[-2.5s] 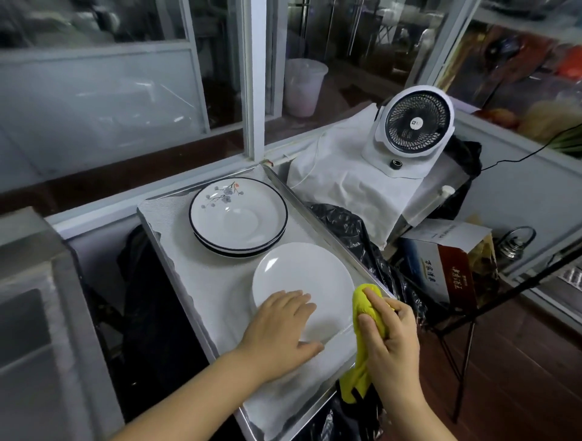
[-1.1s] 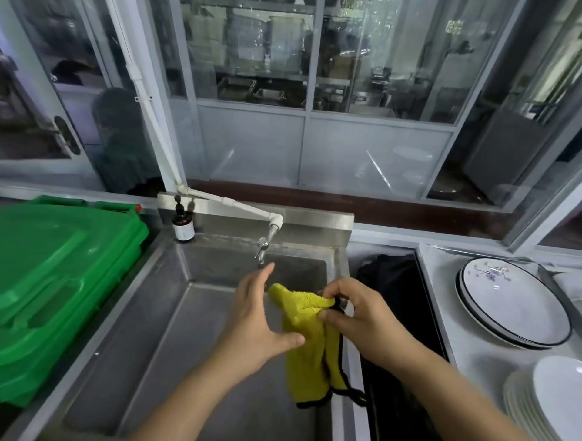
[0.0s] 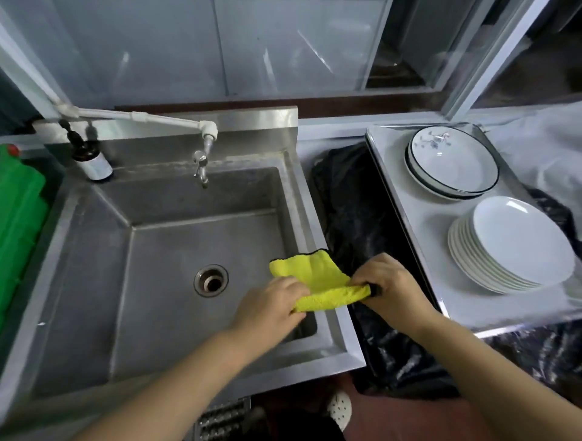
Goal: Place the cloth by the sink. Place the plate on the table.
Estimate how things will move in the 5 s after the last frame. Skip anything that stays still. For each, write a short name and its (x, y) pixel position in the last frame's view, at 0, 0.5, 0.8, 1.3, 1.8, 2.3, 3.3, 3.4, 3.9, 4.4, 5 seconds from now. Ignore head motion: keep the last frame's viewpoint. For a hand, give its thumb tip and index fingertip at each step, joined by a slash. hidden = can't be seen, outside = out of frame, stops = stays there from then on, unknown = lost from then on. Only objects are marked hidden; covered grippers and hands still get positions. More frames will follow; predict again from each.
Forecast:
yellow cloth: (318, 281) (330, 350) (313, 306) (313, 306) (313, 306) (313, 306) hidden hidden hidden hidden hidden
stack of white plates: (520, 241) (520, 241) (520, 241) (520, 241) (523, 241) (525, 242) outside outside outside hidden hidden
left hand: (301, 316)/(308, 296) (315, 369)/(317, 365) (383, 307)/(389, 305) (505, 244)/(491, 243) (493, 226)/(476, 230) (494, 228)/(468, 232) outside outside outside unknown
right hand: (358, 302)/(349, 291) (405, 386)/(374, 362) (475, 347)/(453, 324) outside (554, 237)/(579, 250) (556, 238)/(578, 249) outside outside outside unknown

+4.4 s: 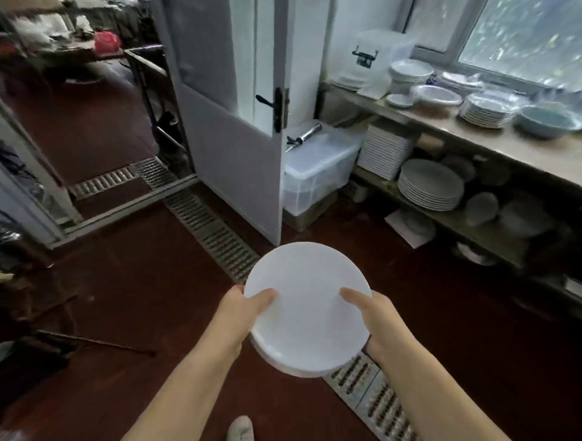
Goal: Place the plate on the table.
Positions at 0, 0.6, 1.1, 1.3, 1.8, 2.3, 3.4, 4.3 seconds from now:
stack of white plates: (307, 307) (410, 195) (501, 175) (527, 164) (544, 141) (553, 132) (545, 130) (547, 106)
left hand: (273, 290)/(264, 289) (389, 183)/(381, 187) (479, 168)/(470, 173) (503, 159)/(496, 164) (524, 138)/(516, 143) (534, 133)/(530, 134) (519, 134)/(512, 137) (453, 123)/(444, 126)
right hand: (337, 290)/(340, 290) (435, 205)/(433, 206) (523, 187)/(519, 186) (548, 176)/(543, 175) (560, 150)/(557, 154) (565, 143)/(564, 146) (546, 146)/(545, 154) (470, 119)/(471, 121)

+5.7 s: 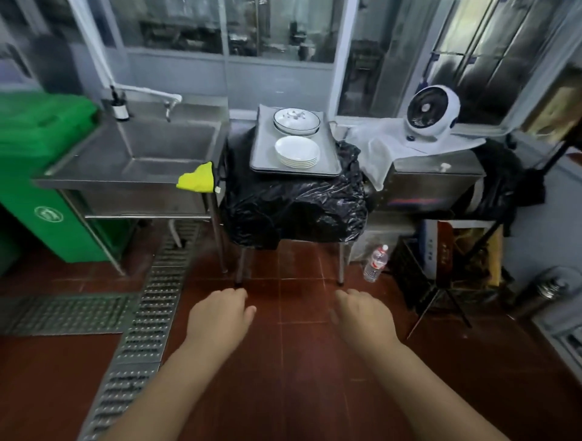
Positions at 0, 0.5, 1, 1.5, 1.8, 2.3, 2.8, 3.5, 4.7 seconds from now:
stack of white plates: (297, 151) (297, 151) (297, 151) (297, 151) (295, 152) (295, 154) (294, 144) (348, 185) hidden
left hand: (256, 300)/(248, 292) (235, 188)/(231, 187) (257, 154)/(254, 156) (278, 143)/(271, 147) (283, 144)/(276, 147) (285, 146)/(280, 151) (284, 131)/(282, 140) (347, 164)/(347, 171) unknown
right hand: (327, 306)/(337, 309) (292, 191)/(296, 194) (300, 156)/(302, 159) (312, 147)/(319, 144) (305, 146)/(316, 151) (305, 148)/(314, 150) (305, 138)/(315, 146) (360, 192)/(368, 204) unknown

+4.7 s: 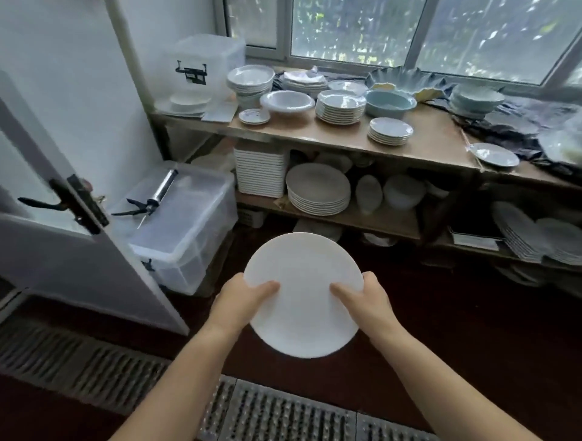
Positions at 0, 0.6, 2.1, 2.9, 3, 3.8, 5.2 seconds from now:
stack of white plates: (304, 295) (400, 188) (399, 116) (395, 119) (395, 119) (394, 118) hidden
left hand: (280, 279)/(268, 279) (389, 170)/(376, 178) (391, 106)/(383, 112) (385, 114)/(376, 118) (384, 115)/(376, 119) (378, 109)/(367, 111) outside
right hand: (332, 283)/(348, 282) (418, 186)/(429, 189) (409, 118)/(415, 122) (405, 120)/(411, 125) (404, 119)/(410, 124) (400, 109)/(405, 102) (347, 395)/(329, 399)

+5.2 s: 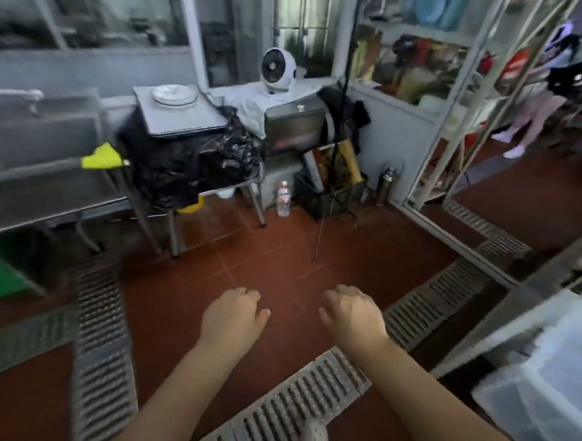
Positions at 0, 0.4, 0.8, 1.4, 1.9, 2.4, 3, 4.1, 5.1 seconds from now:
stack of black-rimmed floral plates: (174, 95) (174, 95) (174, 95) (174, 95) (174, 95) (174, 95) (171, 94) (178, 92) (295, 200)
left hand: (272, 303)/(262, 294) (221, 209)/(212, 206) (199, 166)/(191, 166) (150, 111)/(146, 114) (149, 97)/(147, 102) (158, 89)/(152, 93) (157, 93)/(157, 99) (156, 89)/(156, 91) (291, 173)/(289, 177)
right hand: (321, 305)/(325, 301) (259, 207)/(265, 209) (238, 162)/(242, 165) (188, 112)/(191, 115) (183, 96)/(184, 97) (188, 86)/(189, 84) (184, 88)/(189, 91) (198, 90)/(200, 92) (308, 216)/(311, 225)

